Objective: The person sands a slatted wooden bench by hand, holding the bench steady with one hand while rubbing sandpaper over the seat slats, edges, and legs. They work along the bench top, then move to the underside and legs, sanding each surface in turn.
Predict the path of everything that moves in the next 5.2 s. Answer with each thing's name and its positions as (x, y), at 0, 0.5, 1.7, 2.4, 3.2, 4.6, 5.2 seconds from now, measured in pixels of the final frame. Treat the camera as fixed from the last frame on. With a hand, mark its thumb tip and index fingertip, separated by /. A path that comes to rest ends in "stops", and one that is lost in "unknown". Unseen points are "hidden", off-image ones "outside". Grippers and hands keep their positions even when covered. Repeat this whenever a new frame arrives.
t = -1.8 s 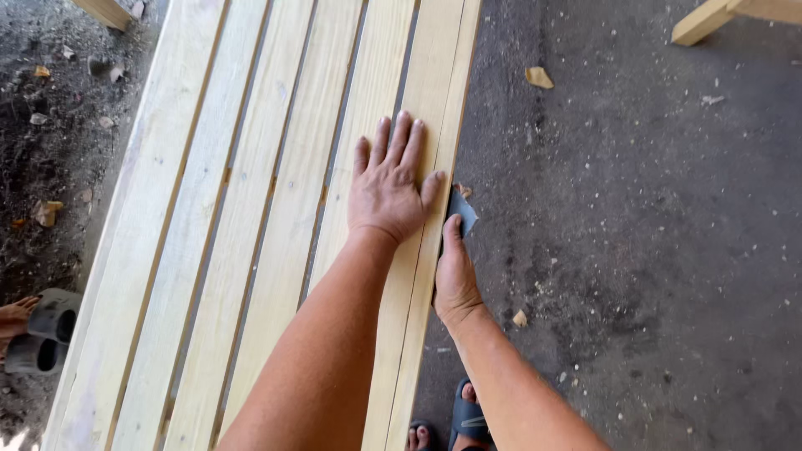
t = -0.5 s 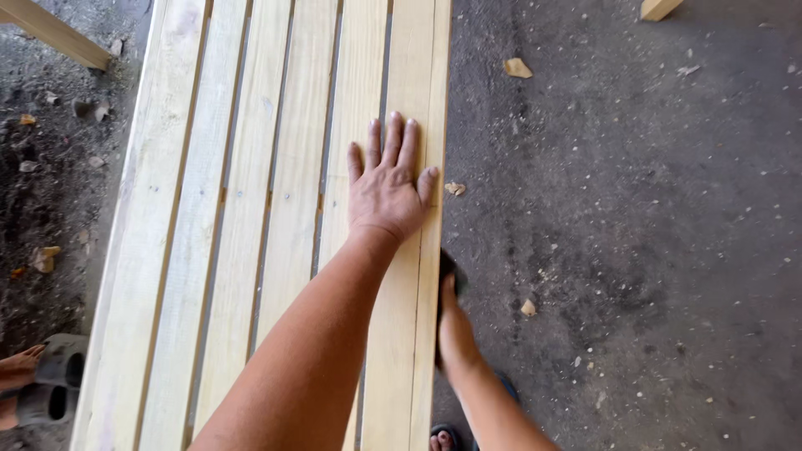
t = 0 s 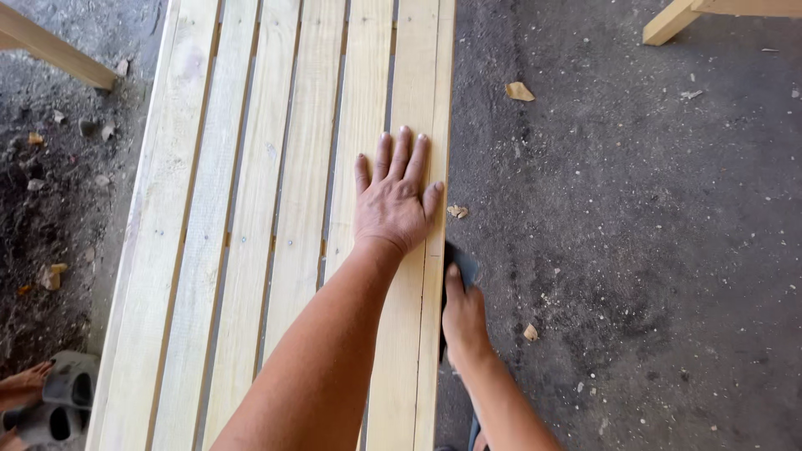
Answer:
folded blue and black sandpaper: (459, 266) (460, 309) (473, 298) (477, 275) (476, 274) (480, 213) (479, 168)
left hand: (437, 182)/(418, 133) (436, 186)/(417, 138) (446, 179)/(427, 130) (434, 158)/(439, 124) (437, 122)/(433, 83) (444, 116)/(437, 75) (445, 112)/(439, 74)
right hand: (454, 277)/(434, 298) (454, 293)/(434, 304) (464, 308)/(451, 312) (464, 274)/(465, 253) (470, 255)/(459, 254) (469, 208)/(452, 210) (470, 176)/(451, 180)

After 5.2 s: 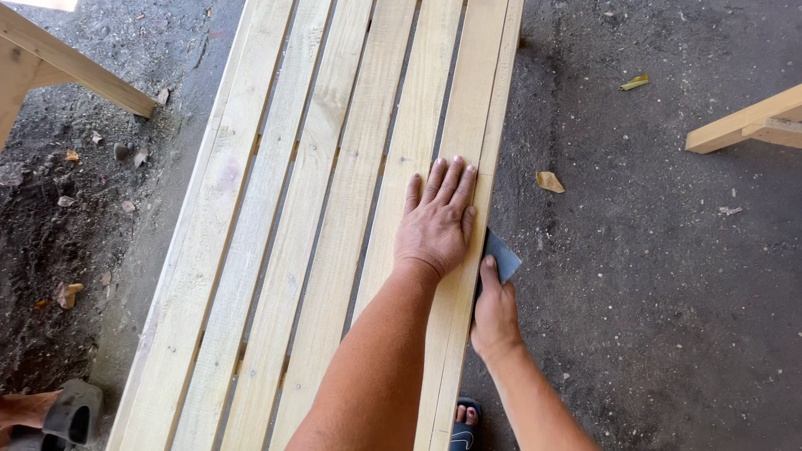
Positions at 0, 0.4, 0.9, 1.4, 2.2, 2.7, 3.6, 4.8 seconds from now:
folded blue and black sandpaper: (499, 258) (501, 256) (498, 275) (490, 260) (505, 223) (503, 188) (500, 227) (498, 205)
left hand: (472, 205)/(470, 165) (470, 205)/(470, 164) (463, 208)/(471, 170) (456, 210)/(468, 172) (471, 208)/(473, 164) (478, 179)/(484, 141) (470, 170)/(481, 130) (478, 143)/(485, 107)
right hand: (489, 269)/(469, 263) (488, 267)/(472, 259) (482, 288)/(470, 279) (476, 282)/(482, 253) (485, 242)/(480, 248) (489, 212)/(493, 188) (494, 240)/(475, 242) (489, 210)/(467, 219)

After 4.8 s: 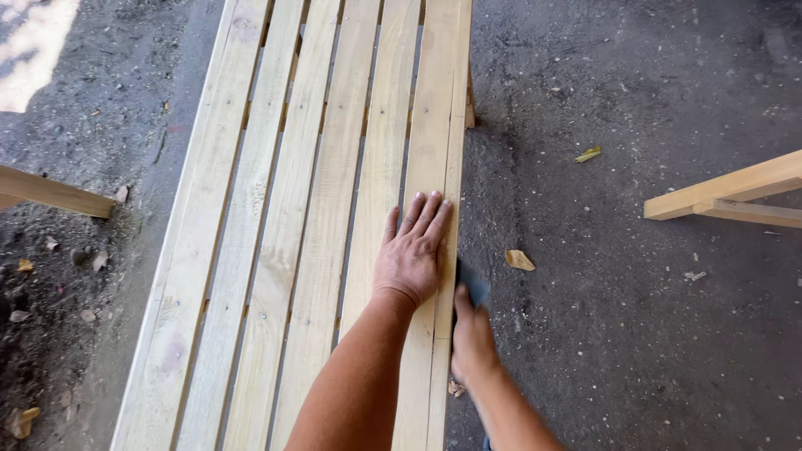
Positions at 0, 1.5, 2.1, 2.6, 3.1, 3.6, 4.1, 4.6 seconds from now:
folded blue and black sandpaper: (471, 283) (475, 263) (477, 278) (477, 264) (482, 217) (485, 184) (492, 176) (498, 186)
left hand: (443, 237)/(446, 199) (437, 219)/(437, 183) (441, 212)/(441, 176) (443, 204)/(442, 166) (447, 195)/(447, 157) (447, 191)/(451, 150) (453, 188)/(458, 148) (457, 185)/(460, 147)
right hand: (462, 292)/(442, 297) (466, 273)/(454, 274) (470, 267)/(453, 277) (477, 254)/(467, 266) (475, 220)/(461, 221) (477, 194)/(453, 195) (482, 186)/(460, 190) (492, 187)/(477, 192)

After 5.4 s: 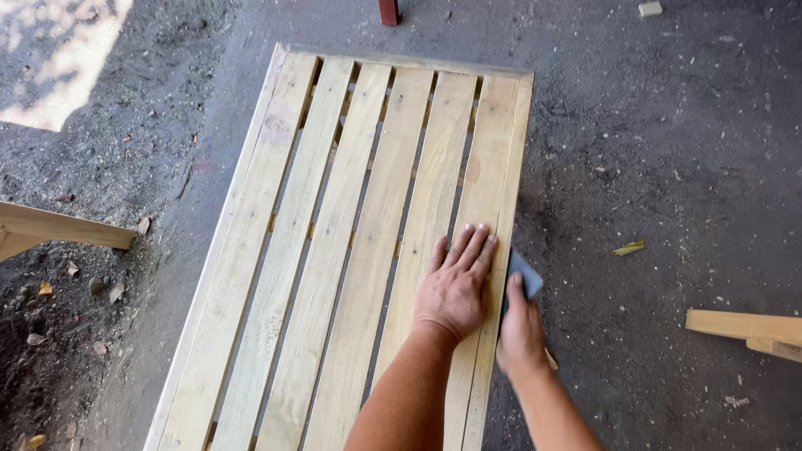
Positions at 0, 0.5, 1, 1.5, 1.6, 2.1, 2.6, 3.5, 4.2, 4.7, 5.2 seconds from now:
folded blue and black sandpaper: (524, 276) (511, 338) (487, 403) (503, 401) (509, 358) (511, 340) (518, 326) (513, 326) (517, 352) (526, 304) (526, 278)
left hand: (486, 274)/(491, 234) (482, 258)/(488, 225) (479, 241)/(486, 212) (460, 251)/(474, 217) (459, 252)/(473, 217) (458, 251)/(470, 217) (457, 252)/(469, 216) (448, 253)/(460, 218) (449, 261)/(462, 226) (460, 247)/(469, 208) (462, 229)/(469, 193)
right hand: (515, 288)/(493, 281) (502, 335)/(496, 315) (483, 386)/(492, 349) (464, 417)/(459, 370) (473, 381)/(472, 338) (471, 366)/(475, 325) (482, 358)/(480, 312) (485, 360)/(473, 313) (485, 376)/(476, 320) (496, 322)/(488, 273) (499, 297)/(485, 249)

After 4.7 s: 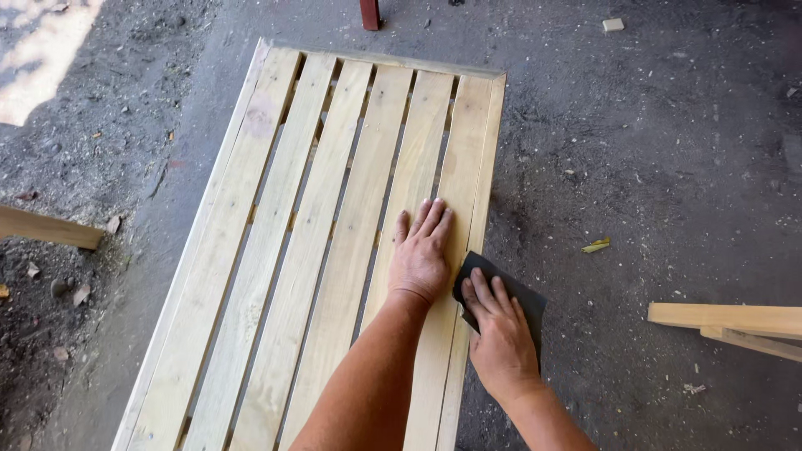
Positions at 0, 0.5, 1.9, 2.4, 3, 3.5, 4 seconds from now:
folded blue and black sandpaper: (501, 298) (502, 274) (478, 196) (486, 192) (497, 187) (488, 220) (484, 216)
left hand: (439, 244)/(448, 207) (440, 226)/(447, 192) (459, 223)/(451, 183) (459, 213)/(453, 178) (448, 202)/(448, 164) (442, 189)/(444, 151) (442, 187)/(439, 148)
right hand: (473, 317)/(466, 270) (476, 292)/(463, 246) (468, 214)/(480, 182) (479, 205)/(500, 170) (501, 195)/(492, 179) (479, 239)/(481, 219) (479, 236)/(481, 217)

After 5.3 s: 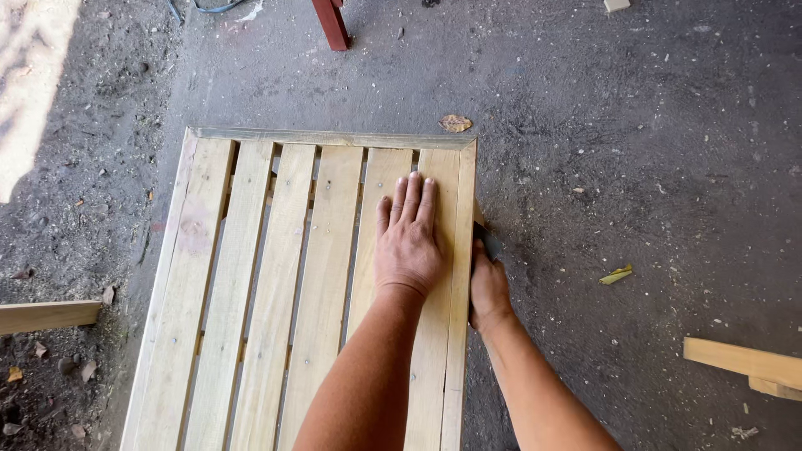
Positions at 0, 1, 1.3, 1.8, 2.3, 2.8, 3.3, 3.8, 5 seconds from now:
folded blue and black sandpaper: (480, 243) (489, 254) (500, 225) (501, 248) (487, 271) (493, 263) (500, 235) (504, 211) (492, 199)
left hand: (432, 221)/(424, 177) (440, 233)/(431, 187) (443, 235)/(438, 187) (447, 236)/(438, 189) (439, 235)/(431, 190) (440, 235)/(430, 193) (447, 244)/(436, 201) stops
right hand: (479, 252)/(456, 252) (487, 228)/(466, 227) (482, 221)/(465, 228) (492, 238)/(474, 243) (485, 258)/(467, 259) (488, 251)/(466, 244) (502, 221)/(489, 200) (513, 199)/(494, 191) (486, 207)/(488, 177)

